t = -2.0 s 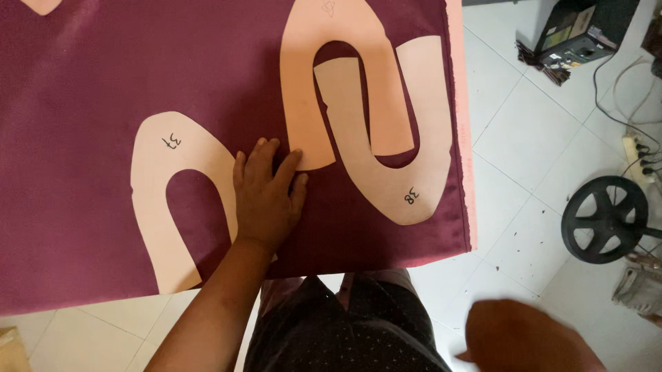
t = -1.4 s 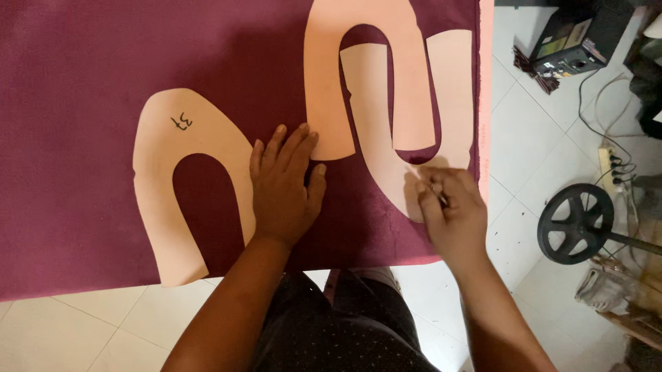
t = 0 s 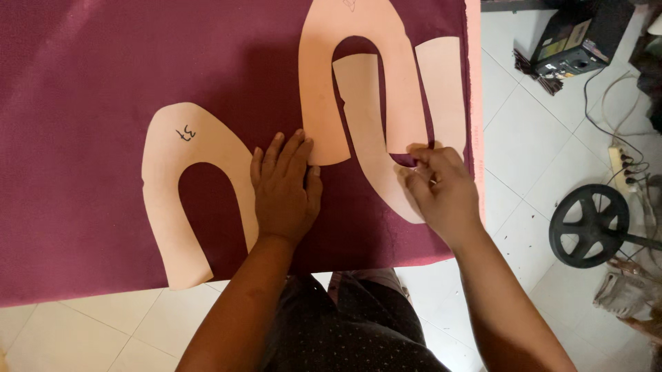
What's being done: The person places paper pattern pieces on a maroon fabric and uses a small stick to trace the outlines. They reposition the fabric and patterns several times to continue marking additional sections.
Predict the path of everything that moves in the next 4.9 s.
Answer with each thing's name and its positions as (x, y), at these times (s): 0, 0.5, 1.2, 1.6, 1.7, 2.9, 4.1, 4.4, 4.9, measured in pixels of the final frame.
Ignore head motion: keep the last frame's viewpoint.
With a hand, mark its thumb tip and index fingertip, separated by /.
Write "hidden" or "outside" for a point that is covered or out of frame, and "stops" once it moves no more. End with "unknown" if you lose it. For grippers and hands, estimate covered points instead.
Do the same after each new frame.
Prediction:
small thin tracing sticks: (424, 173) (431, 143) (432, 143) (433, 140) (434, 140) (436, 140) (461, 197) (470, 179) (468, 165)
left hand: (315, 169)/(308, 141) (311, 167)/(308, 142) (310, 168)/(311, 143) (309, 167)/(313, 147) (309, 170)/(313, 147) (306, 174)/(308, 143) (315, 163)/(316, 133) (363, 196)/(372, 161) (365, 201)/(378, 163)
right hand: (403, 171)/(412, 151) (407, 150)/(431, 136) (402, 158)/(432, 134) (406, 154)/(433, 129) (406, 154)/(433, 131) (408, 151)/(438, 133) (439, 195)/(460, 174) (452, 177)/(470, 153) (437, 164)/(470, 147)

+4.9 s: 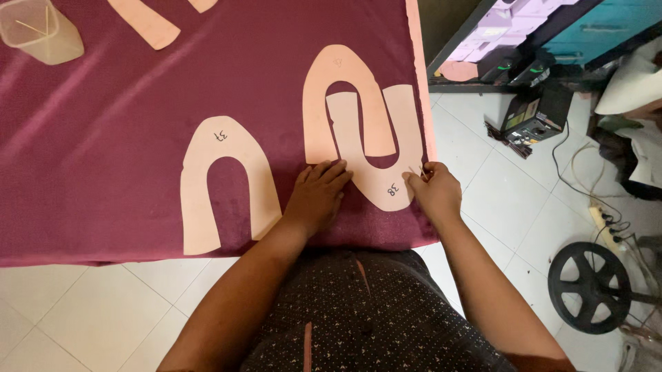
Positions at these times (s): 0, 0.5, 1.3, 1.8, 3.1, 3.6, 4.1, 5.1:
small thin tracing sticks: (424, 174) (422, 172) (418, 179) (414, 177) (398, 170) stops
left hand: (345, 191)/(355, 164) (344, 191)/(352, 159) (347, 199)/(349, 168) (335, 195)/(337, 170) (310, 148)/(303, 129) stops
right hand: (400, 171)/(426, 162) (398, 173)/(424, 165) (399, 180)/(419, 175) (399, 185)/(415, 170) (385, 181)/(394, 158) (385, 180)/(393, 162) (389, 179)/(403, 160) (390, 179)/(392, 162)

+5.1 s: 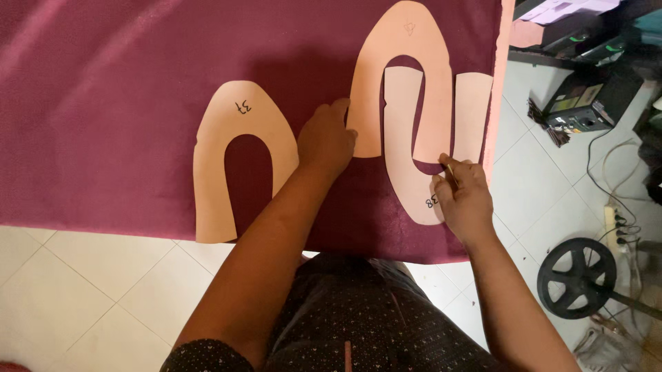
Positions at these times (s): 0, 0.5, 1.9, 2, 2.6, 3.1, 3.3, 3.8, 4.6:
small thin tracing sticks: (451, 176) (460, 170) (453, 179) (453, 179) (454, 174) (480, 188) (476, 189) (475, 189) (486, 186)
left hand: (355, 132)/(347, 100) (357, 152)/(360, 122) (339, 155)/(348, 125) (338, 154)/(349, 130) (383, 170)/(376, 131) (381, 170)/(379, 136) (381, 171)/(378, 138) (383, 171)/(377, 138) (365, 155)/(370, 124)
right hand: (438, 179)/(444, 159) (442, 177)/(457, 153) (435, 185)/(447, 159) (435, 185)/(448, 159) (434, 182)/(448, 157) (457, 192)/(473, 178) (454, 193)/(469, 176) (454, 192)/(468, 174) (465, 189)/(478, 176)

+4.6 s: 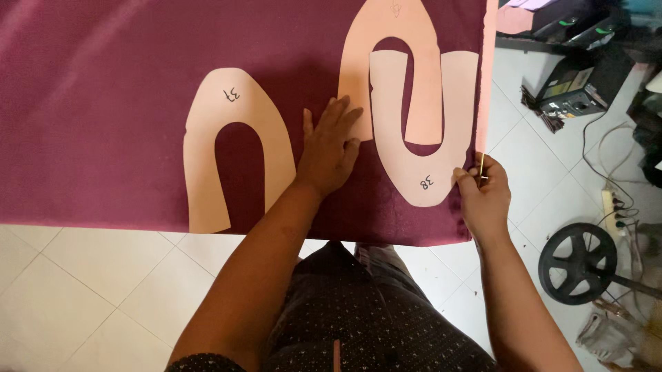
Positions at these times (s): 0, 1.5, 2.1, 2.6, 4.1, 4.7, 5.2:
pale U-shaped paper pattern marked 37: (235, 107) (228, 91) (243, 180) (251, 193) (277, 149) stops
small thin tracing sticks: (481, 167) (474, 196) (475, 194) (473, 196) (467, 195) stops
left hand: (356, 140)/(359, 107) (218, 164)/(162, 117) (163, 143)/(163, 135) (206, 175)/(173, 143) (228, 110)/(221, 87) (226, 112)/(222, 90) (228, 114)/(223, 104)
right hand: (460, 172)/(473, 158) (453, 199)/(459, 195) stops

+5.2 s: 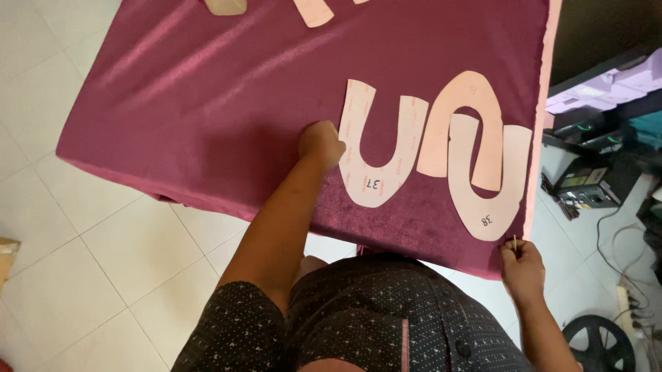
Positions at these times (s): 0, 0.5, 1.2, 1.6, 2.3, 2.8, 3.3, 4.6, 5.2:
small thin tracing sticks: (515, 245) (516, 243) (515, 246) (513, 246) (514, 244) (519, 203) (504, 192) stops
left hand: (343, 144)/(338, 136) (339, 144)/(338, 139) (347, 142)/(340, 130) (358, 166)/(360, 159) (373, 204)/(372, 188) (420, 178)/(423, 152) (423, 176)/(428, 152) (422, 178)/(428, 158) (420, 177)/(428, 158)
right hand: (503, 242)/(505, 242) (502, 239)/(506, 241) (500, 238)/(504, 239) (500, 242)/(503, 241) (502, 240)/(505, 241) (501, 195)/(507, 192) (484, 187)/(503, 174) stops

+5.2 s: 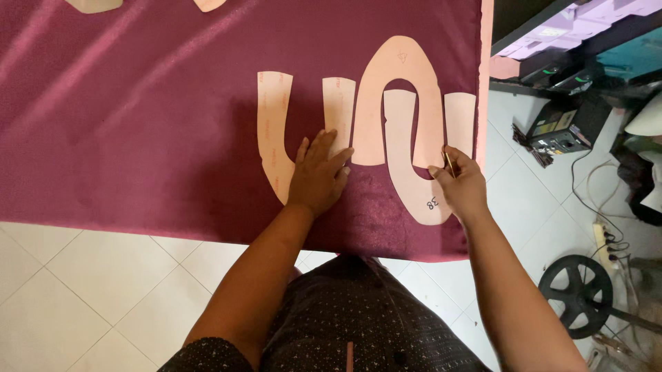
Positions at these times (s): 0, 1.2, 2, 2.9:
small thin tracing sticks: (449, 163) (481, 182) stops
left hand: (351, 165)/(356, 142) (390, 213)/(396, 192) (377, 202)/(392, 180) (374, 204)/(391, 180)
right hand: (425, 163)/(441, 144) (461, 180)/(469, 173) (456, 178)/(470, 181) (458, 183)/(469, 184)

